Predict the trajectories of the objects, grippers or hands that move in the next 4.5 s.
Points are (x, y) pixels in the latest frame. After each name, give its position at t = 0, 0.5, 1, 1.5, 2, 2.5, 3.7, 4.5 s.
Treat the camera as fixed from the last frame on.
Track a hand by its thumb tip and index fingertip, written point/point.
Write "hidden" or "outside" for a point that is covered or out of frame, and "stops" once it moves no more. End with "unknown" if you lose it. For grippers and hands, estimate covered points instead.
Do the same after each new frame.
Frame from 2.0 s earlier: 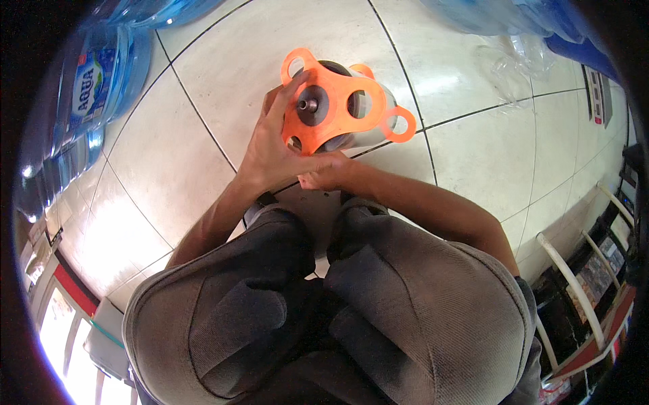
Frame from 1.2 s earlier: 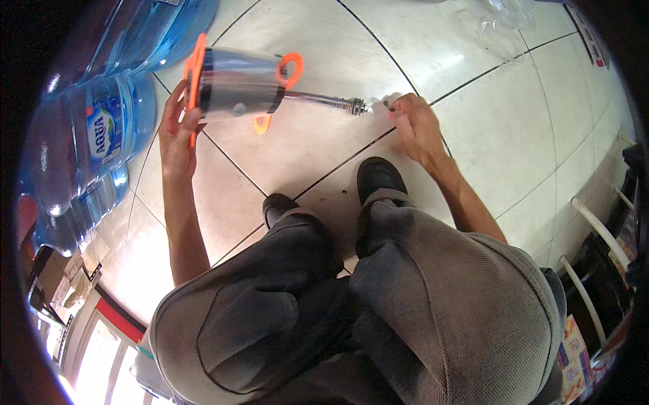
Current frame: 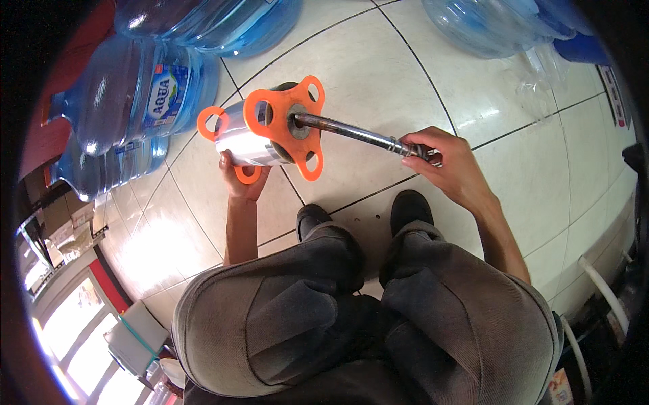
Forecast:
steel cylinder with orange three-lobed end plates: (264, 130) (275, 143) (293, 142) (345, 133) (401, 163) (414, 166) (368, 162) (373, 159)
metal shaft: (365, 137) (373, 142) (379, 147) (399, 155) (414, 161) (425, 167) (363, 171) (364, 165)
left hand: (218, 156)/(242, 128) (233, 167)/(252, 130) (250, 172)/(268, 130) (335, 199)/(282, 103) (362, 220)/(361, 136) (362, 217)/(367, 143) (361, 208)/(358, 137) (365, 201)/(368, 137)
right hand: (406, 162)/(404, 145) (415, 161)/(409, 138) (383, 163)/(384, 132) (409, 140)/(401, 123) (420, 141)/(397, 135) (424, 136)/(391, 135) (380, 124)/(372, 137) (446, 167)/(438, 142)

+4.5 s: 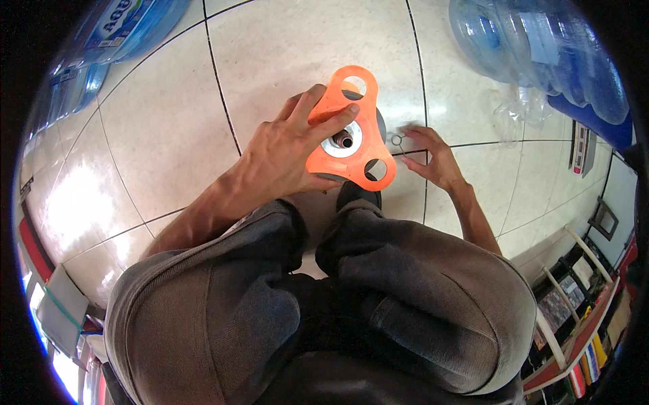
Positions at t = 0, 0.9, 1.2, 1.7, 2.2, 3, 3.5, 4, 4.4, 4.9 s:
wire spring clip: (398, 142) (389, 160) (360, 142) (356, 137) (357, 136) (359, 139) (359, 138) (354, 139) stops
right hand: (408, 157)/(407, 132) (417, 118)/(397, 151) (368, 117)/(375, 132) (379, 161)/(366, 124) (379, 165)/(369, 128) (382, 158)/(365, 136) (376, 149)/(363, 136) (367, 149)/(356, 136) (370, 149)/(360, 137) (366, 153)/(363, 131)

